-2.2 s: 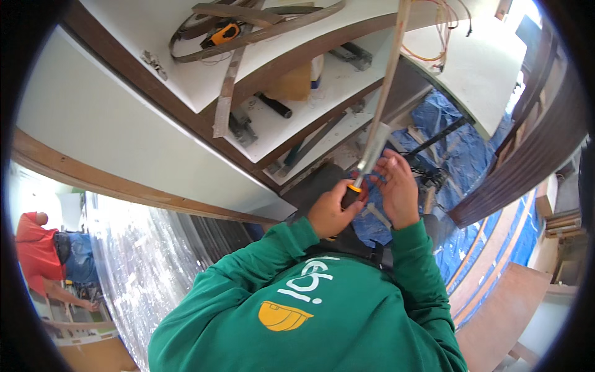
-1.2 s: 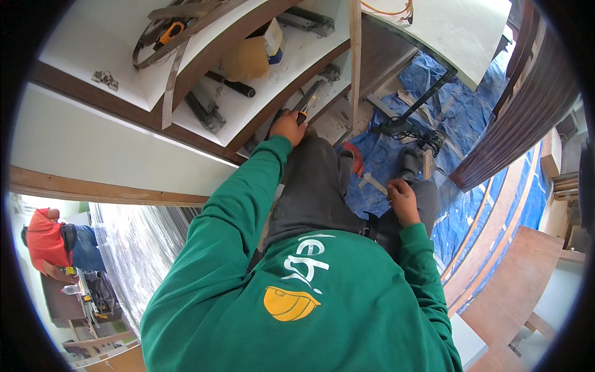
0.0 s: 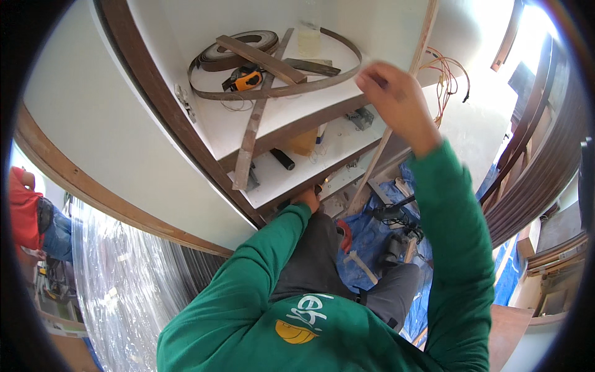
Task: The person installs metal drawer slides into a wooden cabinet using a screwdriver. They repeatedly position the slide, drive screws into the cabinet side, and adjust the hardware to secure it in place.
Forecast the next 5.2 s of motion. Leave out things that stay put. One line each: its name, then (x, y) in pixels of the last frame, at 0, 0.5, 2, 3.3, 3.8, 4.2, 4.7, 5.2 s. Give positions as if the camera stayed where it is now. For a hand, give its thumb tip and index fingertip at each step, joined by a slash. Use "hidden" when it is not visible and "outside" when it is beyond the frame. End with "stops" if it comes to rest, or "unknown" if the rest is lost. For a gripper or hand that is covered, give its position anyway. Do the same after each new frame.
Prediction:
dark MaxSell plane blade: (311, 67) (313, 68) (342, 234) (312, 194) (313, 192) stops
left hand: (321, 196)/(311, 183) (328, 219)/(322, 201) (336, 212)/(349, 216) (302, 172)/(304, 162) (309, 177)/(310, 157) (312, 174)/(311, 152) (292, 205)/(292, 203) (312, 185)/(314, 184)
right hand: (362, 83)/(365, 81) (321, 75)/(335, 64) (353, 228)/(333, 233) (325, 179)/(310, 183) (330, 177)/(313, 183) (333, 172)/(313, 177) (332, 175)/(315, 180) (335, 173)/(319, 176)

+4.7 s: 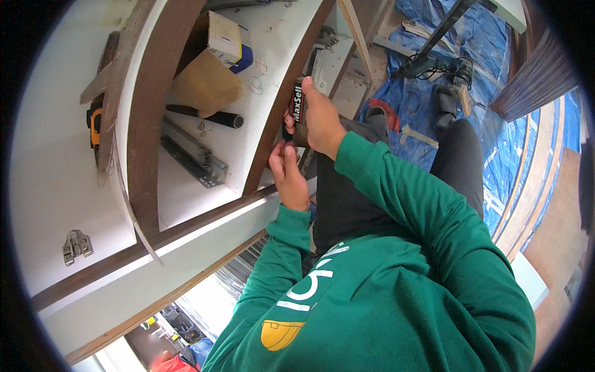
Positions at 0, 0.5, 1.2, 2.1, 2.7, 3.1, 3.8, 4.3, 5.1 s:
dark MaxSell plane blade: (299, 112) (304, 106) (303, 100) (303, 101) (306, 98) (305, 97) (309, 93) (306, 90) (310, 85)
left hand: (286, 149)/(288, 142) (294, 107)/(299, 100) (293, 102)/(303, 97) (300, 108)/(303, 97) (305, 104)/(303, 91) (301, 102)/(303, 90) (309, 98)/(307, 83) (308, 96)/(309, 85) (310, 91)/(308, 80)
right hand: (306, 79)/(290, 101) (308, 74)/(292, 92) (305, 71)/(290, 89) (307, 68)/(292, 89) (313, 68)/(298, 87) (311, 63)/(296, 84) (315, 61)/(300, 82) (312, 52)/(298, 74) (315, 51)/(299, 72)

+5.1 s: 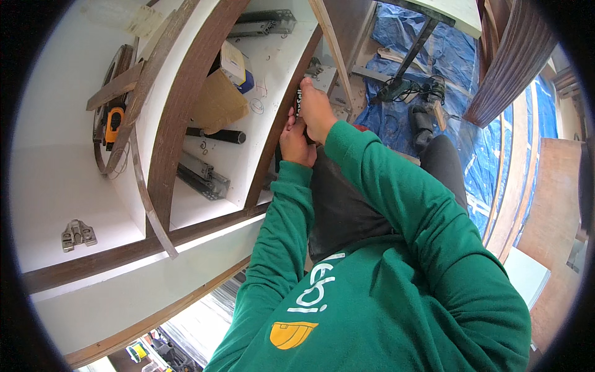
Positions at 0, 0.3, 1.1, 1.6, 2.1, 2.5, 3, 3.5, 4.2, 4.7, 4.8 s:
dark MaxSell plane blade: (301, 109) (299, 107) (303, 109) (301, 107) (300, 105) (303, 107) (293, 110) (285, 114) (292, 108) stops
left hand: (301, 114)/(299, 105) (300, 113)/(299, 105) (304, 112)/(302, 103) (301, 109)/(300, 100) (302, 109)/(301, 100) (300, 111)/(300, 105) (285, 119)/(292, 111) (280, 128)/(281, 120) (285, 115)/(293, 109) stops
right hand: (305, 78)/(292, 97) (304, 76)/(290, 94) (309, 80)/(295, 97) (306, 76)/(292, 92) (306, 75)/(294, 89) (308, 81)/(294, 94) (305, 83)/(287, 92) (297, 87)/(280, 101) (303, 85)/(281, 98) (306, 81)/(286, 93) (306, 80)/(286, 92)

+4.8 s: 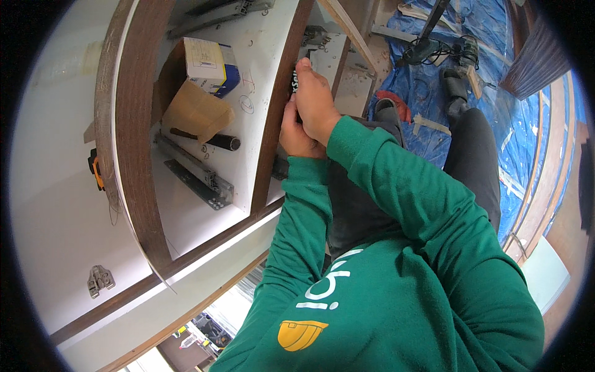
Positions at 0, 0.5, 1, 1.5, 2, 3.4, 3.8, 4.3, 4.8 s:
dark MaxSell plane blade: (295, 89) (296, 85) (298, 84) (299, 71) (421, 111) (423, 112) (426, 110) (425, 107) (364, 107)
left hand: (290, 102)/(302, 91) (293, 95)/(307, 85) (297, 94)/(305, 83) (299, 83)/(307, 74) (301, 74)/(297, 59) (296, 61)/(298, 43) (294, 94)/(288, 73) (289, 86)/(291, 62) (292, 124)/(298, 114)
right hand: (304, 59)/(285, 75) (302, 54)/(287, 74) (302, 55)/(287, 75) (305, 44)/(290, 60) (431, 80)/(411, 92) (422, 83)/(407, 100) (424, 81)/(410, 98) (430, 78)/(411, 90) (373, 76)/(346, 85)

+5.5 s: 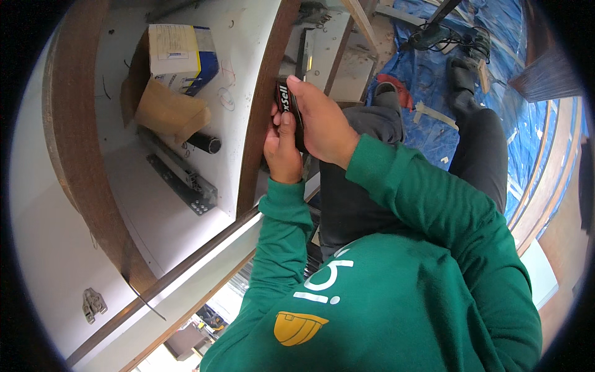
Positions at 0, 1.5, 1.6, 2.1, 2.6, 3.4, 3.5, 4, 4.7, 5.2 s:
dark MaxSell plane blade: (288, 110) (280, 96) (279, 95) (276, 100) (280, 85) (278, 91) (277, 90) (281, 83) (305, 77) (382, 81)
left hand: (283, 115)/(283, 103) (291, 119)/(278, 105) (291, 120)/(277, 106) (279, 112)/(283, 105) (268, 100)/(288, 93) (267, 104)/(286, 93) (267, 106)/(287, 92) (266, 105)/(286, 89) (293, 85)/(289, 70) (284, 84)/(280, 57)
right hand: (291, 80)/(276, 99) (276, 99)/(269, 91) (274, 101)/(268, 97) (274, 105)/(262, 98) (278, 98)/(269, 87) (277, 96)/(265, 81) (274, 95)/(264, 80) (279, 92)/(268, 77) (306, 76)/(292, 63) (382, 75)/(368, 57)

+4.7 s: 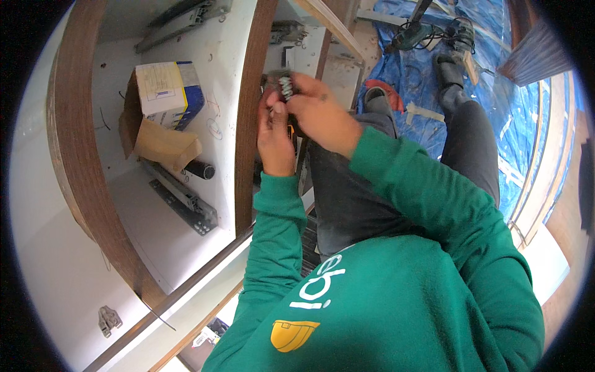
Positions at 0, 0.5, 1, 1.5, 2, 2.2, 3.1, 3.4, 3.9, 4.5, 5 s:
dark MaxSell plane blade: (286, 98) (362, 91) (358, 93) (269, 116) (261, 124) (258, 115) (260, 102) (261, 101) (264, 94) (272, 111) (277, 107)
left hand: (276, 107)/(273, 91) (265, 109)/(259, 82) (278, 103)/(275, 77) (219, 138)/(203, 119) (240, 134)/(211, 106) (241, 134)/(213, 104) unknown
right hand: (287, 97)/(272, 85) (361, 86)/(346, 69) (356, 70)/(331, 72) (267, 110)/(257, 131) (258, 137)/(247, 126) (260, 129)/(253, 121) (257, 113)/(252, 104) (257, 108)/(251, 99) (258, 103)/(253, 105) (262, 100)/(262, 98) (267, 101)/(265, 102)

